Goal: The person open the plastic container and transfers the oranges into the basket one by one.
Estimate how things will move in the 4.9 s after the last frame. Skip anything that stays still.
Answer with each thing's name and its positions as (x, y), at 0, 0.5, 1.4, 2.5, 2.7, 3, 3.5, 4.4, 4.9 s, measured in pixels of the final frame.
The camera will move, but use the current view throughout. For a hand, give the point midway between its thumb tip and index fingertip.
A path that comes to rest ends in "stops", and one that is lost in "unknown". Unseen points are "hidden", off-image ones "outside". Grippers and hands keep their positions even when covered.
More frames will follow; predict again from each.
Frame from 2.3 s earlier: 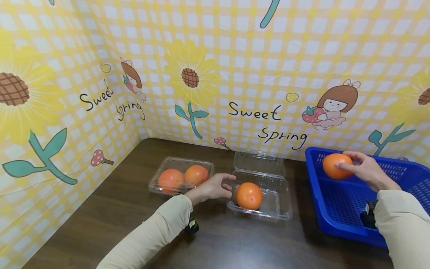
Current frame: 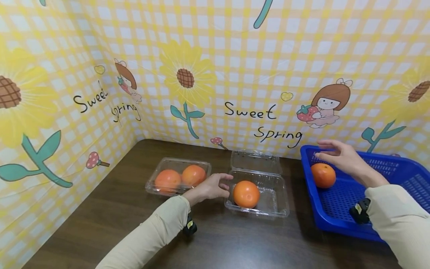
right hand: (308, 147) (287, 149) (260, 161) (242, 180) (241, 182) (242, 182) (240, 184) (236, 187) (236, 188)

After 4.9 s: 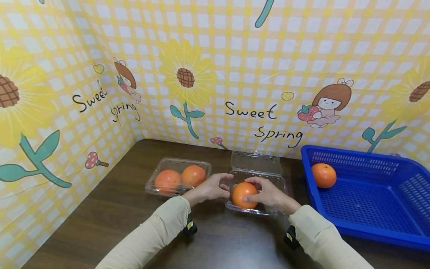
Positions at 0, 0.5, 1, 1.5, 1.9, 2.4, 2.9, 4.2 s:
large oval orange: (245, 195) (245, 195) (245, 196) (248, 195) (250, 192) (254, 190) (261, 188) (304, 176)
right hand: (236, 188) (237, 189) (239, 190) (240, 189) (242, 186) (246, 184) (255, 182) (300, 168)

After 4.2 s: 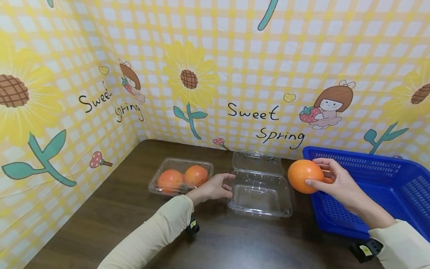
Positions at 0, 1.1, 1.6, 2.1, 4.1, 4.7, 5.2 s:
large oval orange: (306, 176) (328, 173) (340, 169) (354, 162) (355, 169) (353, 173) (353, 185)
right hand: (302, 169) (329, 165) (338, 162) (351, 155) (353, 163) (351, 168) (351, 167)

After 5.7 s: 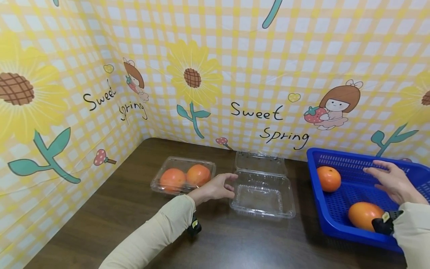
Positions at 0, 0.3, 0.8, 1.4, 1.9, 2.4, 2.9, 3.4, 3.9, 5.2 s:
left hand: (229, 185) (229, 185) (229, 185) (229, 185) (229, 184) (229, 183) (228, 180) (227, 174) (217, 167) (186, 170)
right hand: (360, 162) (362, 159) (357, 152) (341, 149) (320, 153) (305, 157) (291, 168) (283, 177) (272, 179) (225, 187)

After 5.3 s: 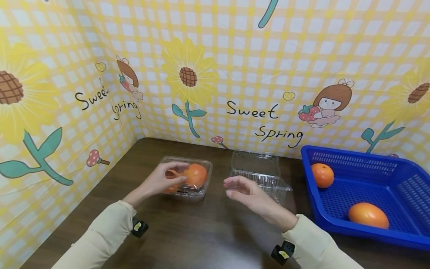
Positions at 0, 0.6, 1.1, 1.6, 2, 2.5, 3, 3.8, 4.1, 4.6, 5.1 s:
left hand: (181, 171) (163, 174) (154, 177) (153, 178) (152, 178) (151, 180) (151, 180) stops
right hand: (218, 187) (201, 187) (196, 184) (191, 186) (191, 189) stops

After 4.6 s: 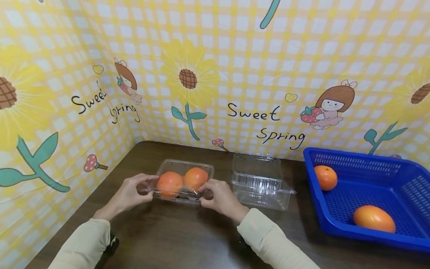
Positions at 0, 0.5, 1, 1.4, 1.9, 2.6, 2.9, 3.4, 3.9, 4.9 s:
left hand: (150, 184) (147, 186) (145, 192) stops

